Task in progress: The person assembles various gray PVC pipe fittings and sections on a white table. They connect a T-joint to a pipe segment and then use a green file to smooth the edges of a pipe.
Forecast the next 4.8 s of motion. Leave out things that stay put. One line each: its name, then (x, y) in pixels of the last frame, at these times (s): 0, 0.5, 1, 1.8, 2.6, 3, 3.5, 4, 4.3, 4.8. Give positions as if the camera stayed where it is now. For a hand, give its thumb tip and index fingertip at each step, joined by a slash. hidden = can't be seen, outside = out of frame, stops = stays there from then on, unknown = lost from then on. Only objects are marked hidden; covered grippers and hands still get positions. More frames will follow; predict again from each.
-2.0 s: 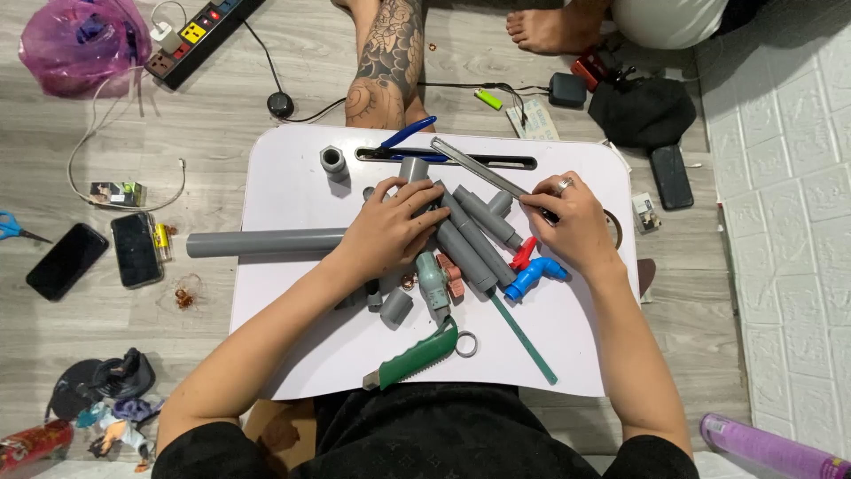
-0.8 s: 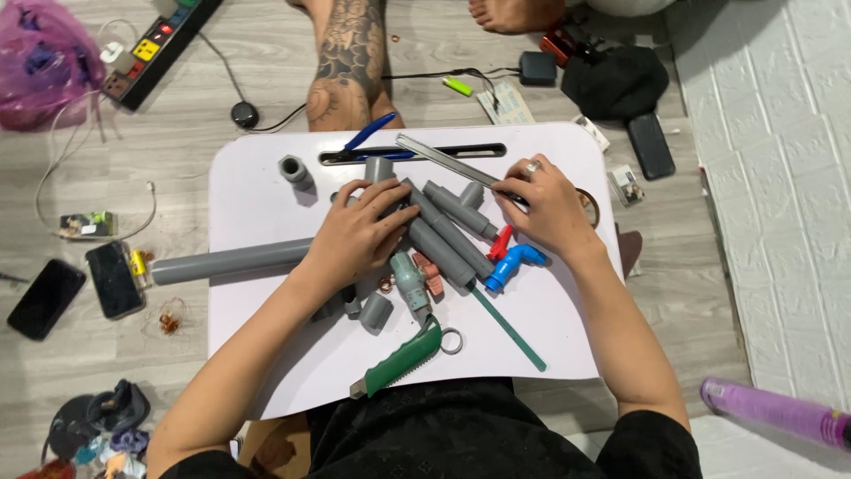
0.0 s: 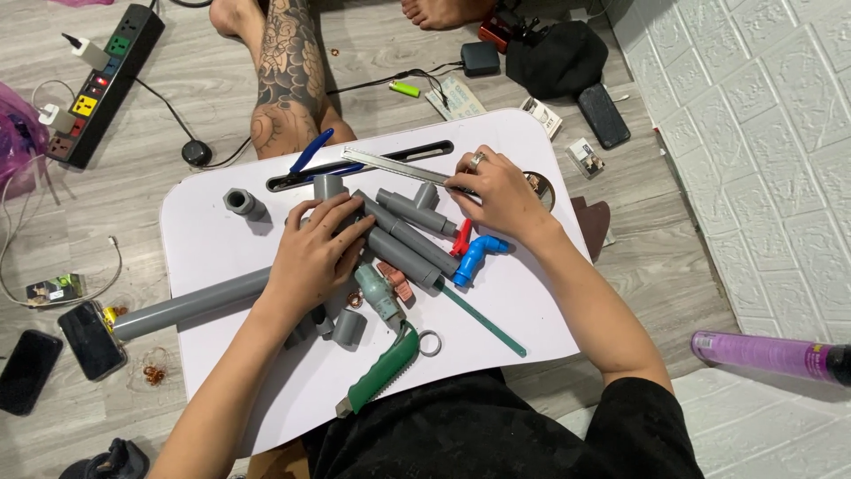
left hand: (359, 236)/(375, 217) (358, 236)/(369, 220) (357, 238)/(369, 223) (360, 249)/(366, 227) (351, 232)/(358, 218) (346, 225)/(356, 220) (365, 212)/(374, 215) (368, 219)/(375, 208) (360, 217)/(374, 199) (303, 225)/(321, 200)
right hand: (453, 193)/(451, 187) (450, 196)/(446, 189) (451, 191)/(445, 185) (460, 182)/(451, 176) (461, 176)/(463, 180) (439, 206)/(455, 209) (426, 258)/(445, 248) (424, 266)/(441, 251) (425, 270)/(442, 251) (428, 253)/(433, 242)

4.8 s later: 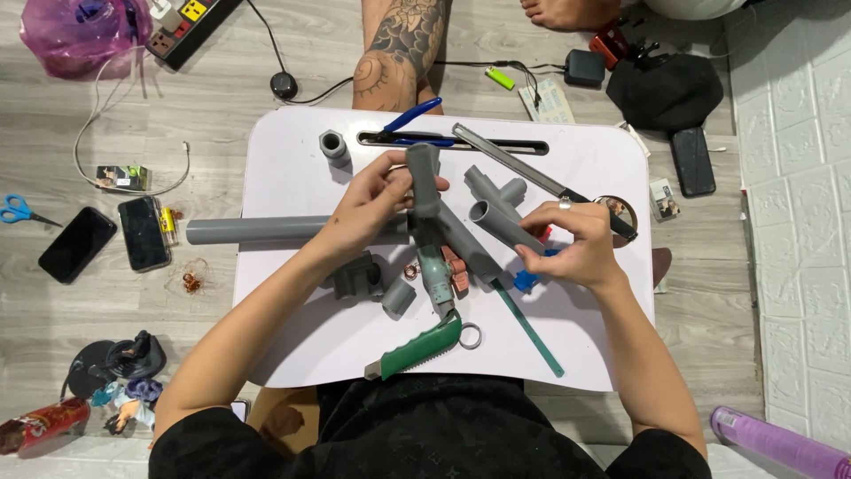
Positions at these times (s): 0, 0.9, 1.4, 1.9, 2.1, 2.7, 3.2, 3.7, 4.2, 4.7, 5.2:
short gray PVC pipe: (509, 232) (491, 235) (482, 241) (472, 250) (472, 251) (445, 213) (298, 71) (330, 115) (333, 109) (309, 96) (297, 96)
gray PVC socket connector: (424, 180) (420, 219) (426, 246) (429, 256) (411, 244) (355, 204) (305, 167) (350, 171) (343, 173) (318, 180) (308, 182)
left hand: (405, 176)/(426, 157) (443, 238)/(436, 211) (451, 253)/(452, 236) (462, 261)/(463, 235) (458, 262)/(462, 235) (419, 225)/(421, 206) (289, 126)/(306, 103) (355, 157)/(339, 119) (352, 154)/(334, 123) (314, 133)/(318, 111) (296, 129)/(308, 107)
right hand: (513, 241)/(522, 231) (496, 240)/(503, 226) (491, 241)/(487, 229) (480, 249)/(473, 241) (477, 254)/(472, 242) (495, 229)/(505, 207) (498, 224)/(505, 202) (490, 224)/(485, 214) stops

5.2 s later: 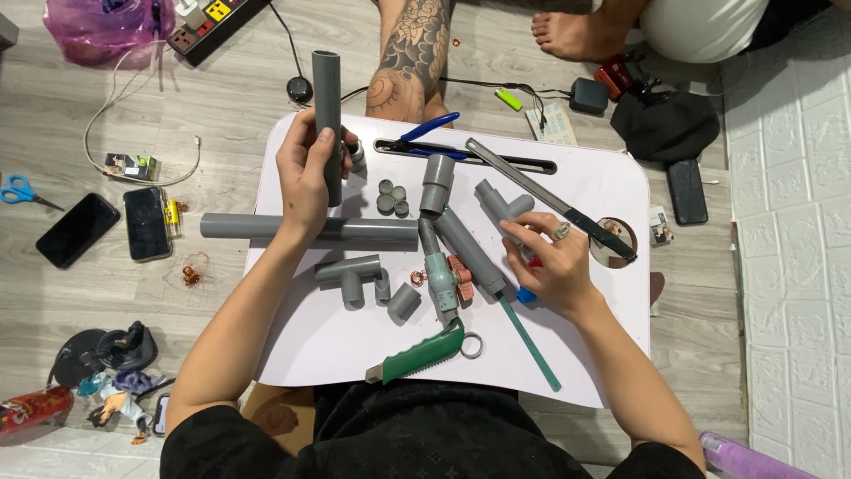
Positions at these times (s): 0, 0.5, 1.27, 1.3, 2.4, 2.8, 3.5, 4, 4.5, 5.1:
short gray PVC pipe: (327, 96) (327, 93) (333, 105) (333, 106) (326, 104) (336, 108) (492, 255) (471, 231) (478, 232) (481, 227)
gray PVC socket connector: (331, 180) (331, 179) (329, 158) (329, 158) (326, 161) (331, 165) (441, 264) hidden hidden (369, 205)
gray hex threaded adapter: (356, 154) (356, 154) (353, 148) (353, 148) (357, 146) (363, 148) (502, 279) (523, 236) stops
left hand: (326, 127)/(337, 108) (331, 127)/(336, 104) (368, 156)/(331, 119) (368, 156)/(332, 120) (369, 152)/(332, 116) (377, 153)/(341, 121) (479, 277)/(482, 243) (449, 228)/(462, 214) (449, 224)/(465, 210) (447, 218)/(461, 209)
right hand: (503, 236)/(499, 224) (506, 237)/(502, 225) (506, 237)/(500, 227) (506, 237)/(500, 227) (506, 235)/(500, 228) (505, 235)/(498, 228) (473, 286)/(496, 229) (513, 239)/(520, 218) (506, 243)/(507, 220) (519, 253)/(549, 224)

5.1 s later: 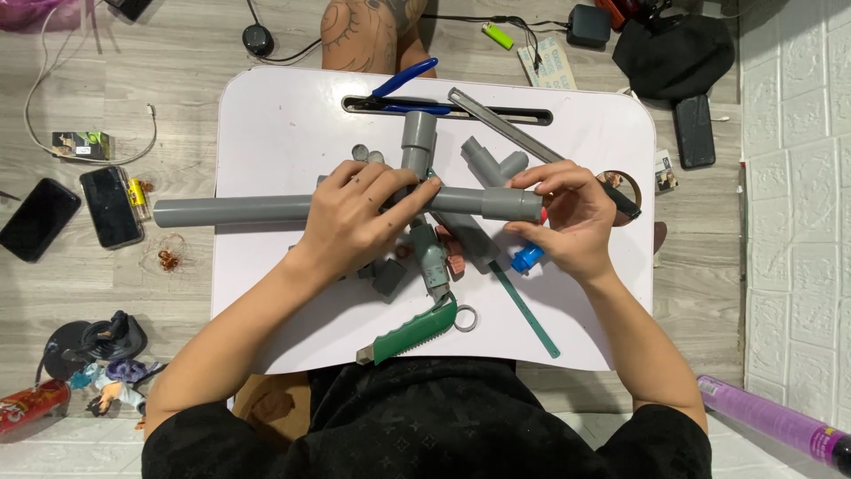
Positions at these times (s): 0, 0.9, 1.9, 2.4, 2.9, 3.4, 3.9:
short gray PVC pipe: (459, 201) (447, 194) (340, 117) stops
gray PVC socket connector: (326, 185) (329, 171) (251, 115) (256, 123) (270, 116) stops
gray hex threaded adapter: (513, 205) (499, 202) (385, 118) (389, 126) stops
gray PVC T-joint: (492, 168) (492, 168) (492, 168) (492, 168) (492, 168) (488, 181) (488, 189)
left hand: (420, 192)/(436, 181) (425, 182)/(436, 169) (324, 129)/(334, 95) (339, 143)/(342, 112) (380, 170)/(390, 159) (386, 168)/(400, 147) (385, 170)/(395, 141)
right hand: (505, 225)/(538, 191) (480, 218)/(501, 180) (509, 176)/(519, 151) (508, 194)/(510, 165) (472, 212)/(487, 184) (479, 203)/(484, 167) (478, 210)/(475, 171)

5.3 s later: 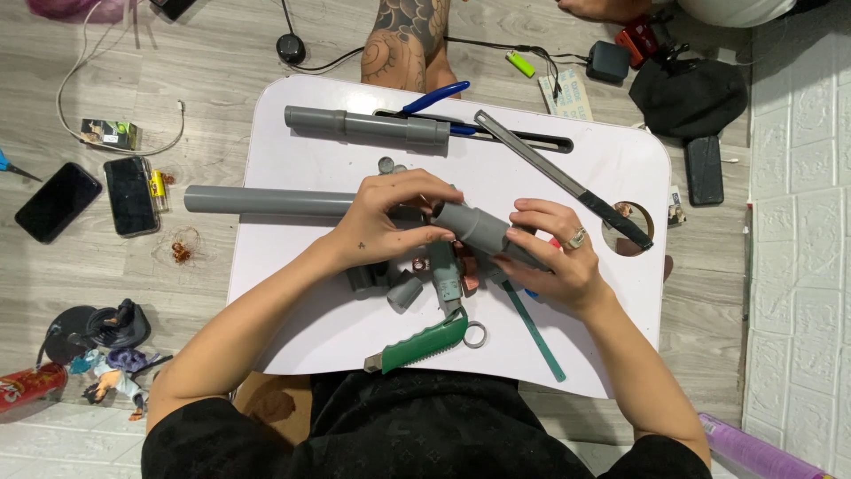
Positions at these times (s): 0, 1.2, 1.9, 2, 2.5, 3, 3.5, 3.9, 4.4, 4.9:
wide gray PVC reducer coupling: (468, 225) (451, 218) (450, 222) (449, 224) hidden hidden hidden hidden (448, 259) (440, 211)
gray PVC T-joint: (523, 247) (510, 238) (508, 239) (507, 243) (484, 259) (500, 267) (504, 272) (505, 282) (505, 283) (516, 275)
left hand: (455, 229)/(463, 193) (458, 223)/(477, 210) (464, 230)/(479, 221) (462, 235)/(479, 224) (454, 245)/(467, 233) (461, 265)/(472, 254) (463, 278)/(469, 255) (459, 277)/(472, 260) (459, 276)/(468, 244) (448, 247)/(445, 187)
right hand: (495, 250)/(505, 228) (519, 242)/(502, 233) (515, 234)/(501, 231) (509, 248)/(499, 227) (488, 278)/(486, 241) (480, 272)/(494, 253) (482, 285)/(499, 263) (477, 290)/(495, 268) (477, 278)/(494, 268) (495, 264)/(505, 267)

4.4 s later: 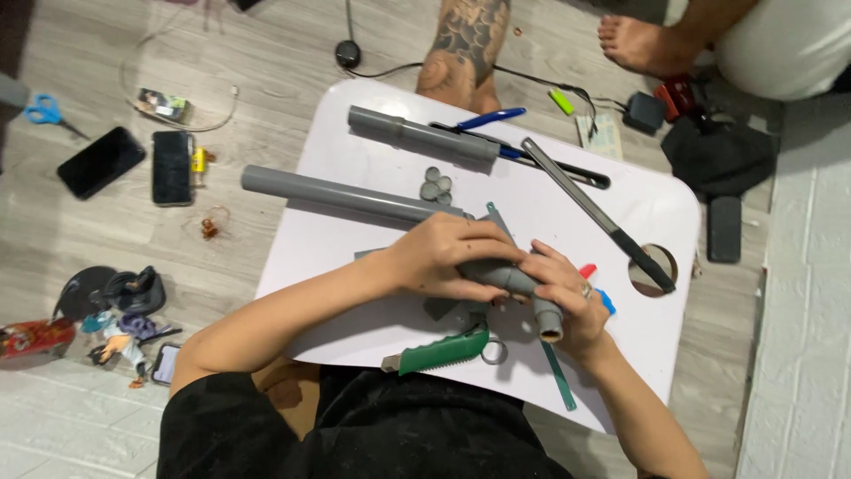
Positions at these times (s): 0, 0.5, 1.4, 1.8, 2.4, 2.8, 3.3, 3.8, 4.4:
wide gray PVC reducer coupling: (487, 271) (492, 224) (516, 257) (500, 265) (482, 247) (486, 229) (484, 230) (477, 218) (490, 247)
gray PVC T-joint: (543, 302) (556, 295) (563, 289) (541, 289) (524, 248) (513, 205) (553, 209) (576, 245) (540, 258)
left hand: (504, 288)/(517, 258) (500, 258)/(504, 201) (509, 266)/(523, 245) (503, 271)/(525, 256) (508, 264)/(522, 231) (488, 230)/(503, 195) (512, 251)/(518, 198) (505, 232)/(510, 199) (514, 265)/(524, 228)
right hand: (517, 292)/(536, 286) (537, 282)/(549, 285) (542, 282)/(553, 262) (535, 294)/(537, 259) (548, 272)/(576, 252) (535, 273)/(555, 243) (549, 269)/(548, 261) (620, 254)/(619, 240) (559, 267)/(569, 248)

